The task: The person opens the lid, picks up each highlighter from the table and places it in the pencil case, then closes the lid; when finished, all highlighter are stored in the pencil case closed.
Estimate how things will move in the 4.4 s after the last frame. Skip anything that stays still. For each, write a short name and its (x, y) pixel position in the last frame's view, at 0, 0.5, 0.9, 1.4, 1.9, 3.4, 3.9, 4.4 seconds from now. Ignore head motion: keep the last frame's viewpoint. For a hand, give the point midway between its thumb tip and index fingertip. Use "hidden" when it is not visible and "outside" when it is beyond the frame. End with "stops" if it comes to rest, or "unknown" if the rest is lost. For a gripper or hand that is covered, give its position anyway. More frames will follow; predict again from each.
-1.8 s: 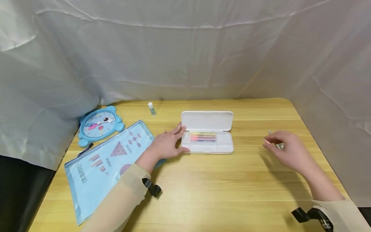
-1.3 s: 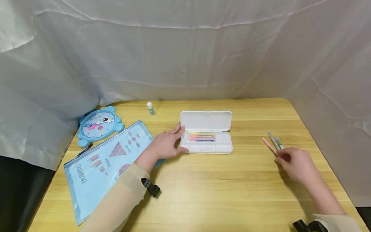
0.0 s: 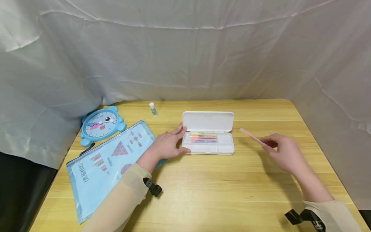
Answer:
peach pink highlighter: (253, 137) (222, 141) (203, 145) (200, 150) stops
gray-green highlighter: (278, 145) (278, 145) (278, 145) (278, 145) (278, 145) (278, 143) (274, 144) (264, 134)
right hand: (262, 144) (227, 143) (210, 146) (207, 149) (217, 145) (281, 149) (277, 150) (271, 139)

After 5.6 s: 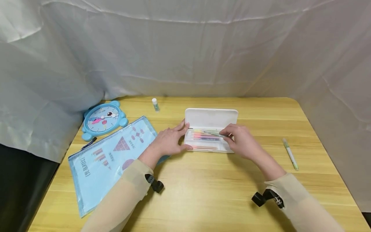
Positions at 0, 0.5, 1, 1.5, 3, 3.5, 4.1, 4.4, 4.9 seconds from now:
gray-green highlighter: (216, 135) (206, 142) (204, 145) stops
white highlighter with green cap: (290, 154) (290, 154) (290, 154) (290, 154) (293, 154) (291, 154) (261, 141) (248, 133) (220, 134)
right hand: (223, 137) (210, 142) (209, 146) (213, 142) (296, 157) (293, 159) (266, 144) (252, 137) (226, 136)

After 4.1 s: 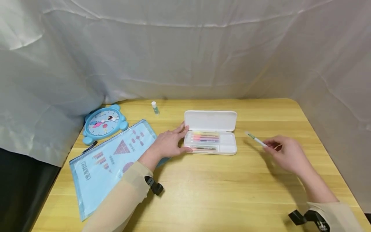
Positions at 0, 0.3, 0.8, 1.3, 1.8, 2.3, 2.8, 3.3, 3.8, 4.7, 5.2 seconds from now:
white highlighter with green cap: (260, 142) (247, 134) (219, 135) (208, 140) (204, 143) stops
right hand: (264, 145) (251, 138) (224, 137) (212, 141) (207, 144) (207, 146) (207, 145) (208, 142) (225, 117) (237, 112) (233, 118)

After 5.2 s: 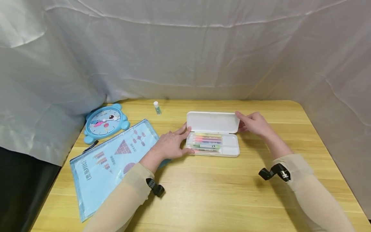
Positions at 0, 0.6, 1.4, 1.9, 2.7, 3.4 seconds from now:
left hand: (194, 138) (192, 134) (192, 136) (194, 139) (191, 130) (193, 136)
right hand: (237, 120) (236, 119) (238, 124) (239, 131) (239, 133) (236, 140)

